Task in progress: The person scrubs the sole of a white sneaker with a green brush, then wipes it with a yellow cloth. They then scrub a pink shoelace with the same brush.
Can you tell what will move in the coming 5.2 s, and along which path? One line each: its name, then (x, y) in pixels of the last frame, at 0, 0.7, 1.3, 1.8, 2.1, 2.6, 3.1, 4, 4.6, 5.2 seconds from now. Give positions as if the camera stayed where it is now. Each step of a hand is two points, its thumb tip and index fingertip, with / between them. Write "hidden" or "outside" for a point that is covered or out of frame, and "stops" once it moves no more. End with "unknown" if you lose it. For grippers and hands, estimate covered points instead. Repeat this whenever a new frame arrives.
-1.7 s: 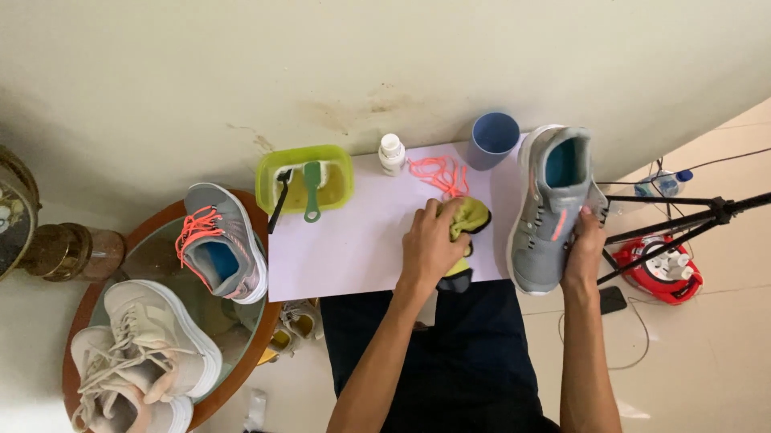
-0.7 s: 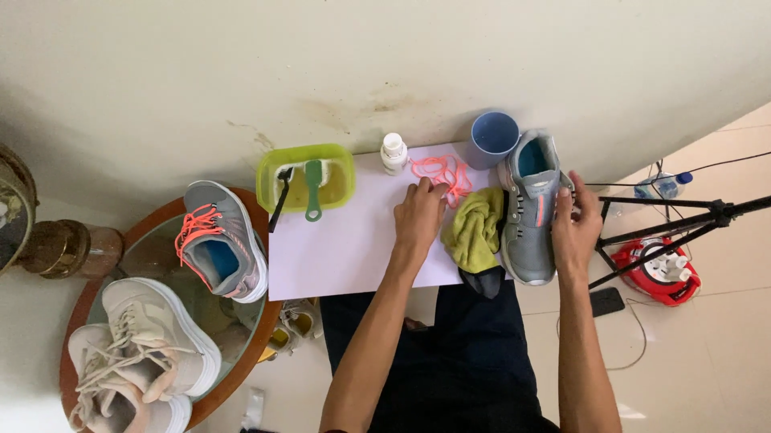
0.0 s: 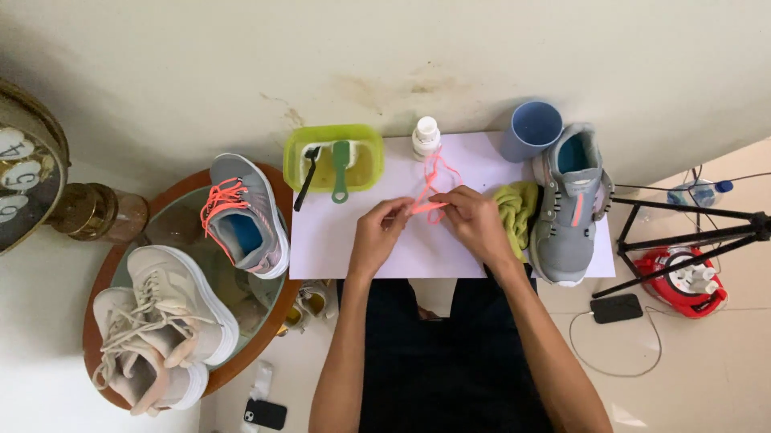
loose pink shoelace: (430, 192) (421, 214) (430, 202) stops
green brush: (341, 170) (341, 170) (341, 170) (341, 161) (348, 161) (345, 160) (346, 174) (345, 186) (349, 158) (346, 158)
left hand: (410, 209)/(414, 201) (369, 219)/(374, 214) (352, 217)/(354, 211) (352, 184)/(336, 163) (345, 177)/(341, 168) (340, 177)/(335, 160) (341, 194)/(336, 177) (339, 198)/(336, 185) (334, 170)/(342, 174) (330, 170)/(335, 171)
right hand: (444, 207)/(430, 201) (438, 203)/(431, 196) (437, 223)/(432, 219) (416, 229)/(416, 226) (418, 232)/(420, 229) (417, 232)/(417, 230) (411, 239)/(407, 234) (418, 235)/(416, 233) stops

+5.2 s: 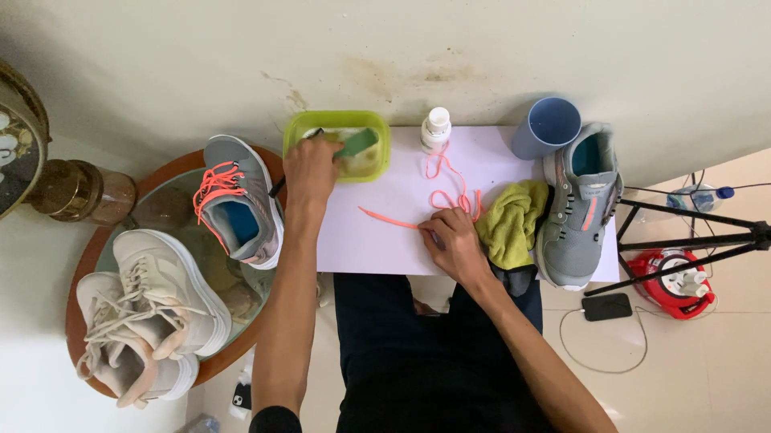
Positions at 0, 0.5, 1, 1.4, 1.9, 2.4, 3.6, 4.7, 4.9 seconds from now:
green brush: (349, 147) (351, 149) (349, 147) (349, 152) (344, 157) (351, 166) (383, 235) (360, 223) (381, 226)
left hand: (333, 159)/(338, 160) (332, 158)/(337, 171) (334, 157)/(340, 153) (345, 166)/(342, 148) (346, 185)/(335, 158) (349, 190)/(343, 165) (382, 249)/(378, 229) (359, 244)/(355, 218) (379, 252)/(380, 225)

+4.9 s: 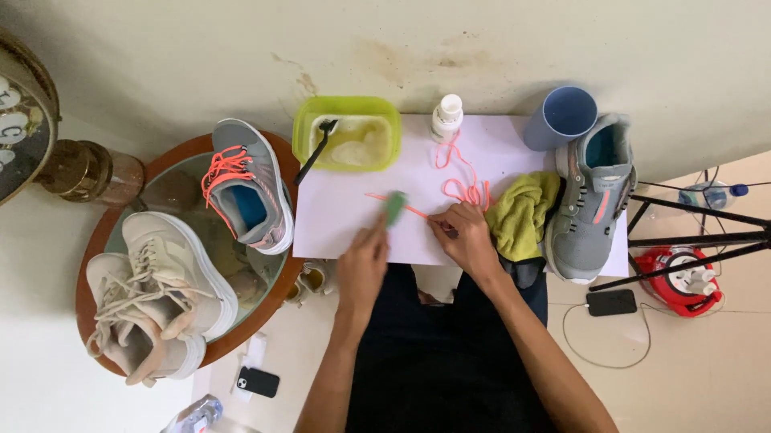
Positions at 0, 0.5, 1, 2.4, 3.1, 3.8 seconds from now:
green brush: (389, 215) (405, 222) (356, 205) (388, 214) (413, 226) (387, 210)
left hand: (386, 242)/(387, 214) (398, 247)/(401, 234) (359, 230)/(355, 210) (391, 237)/(389, 231) (404, 248)/(412, 223) (384, 240)/(384, 210)

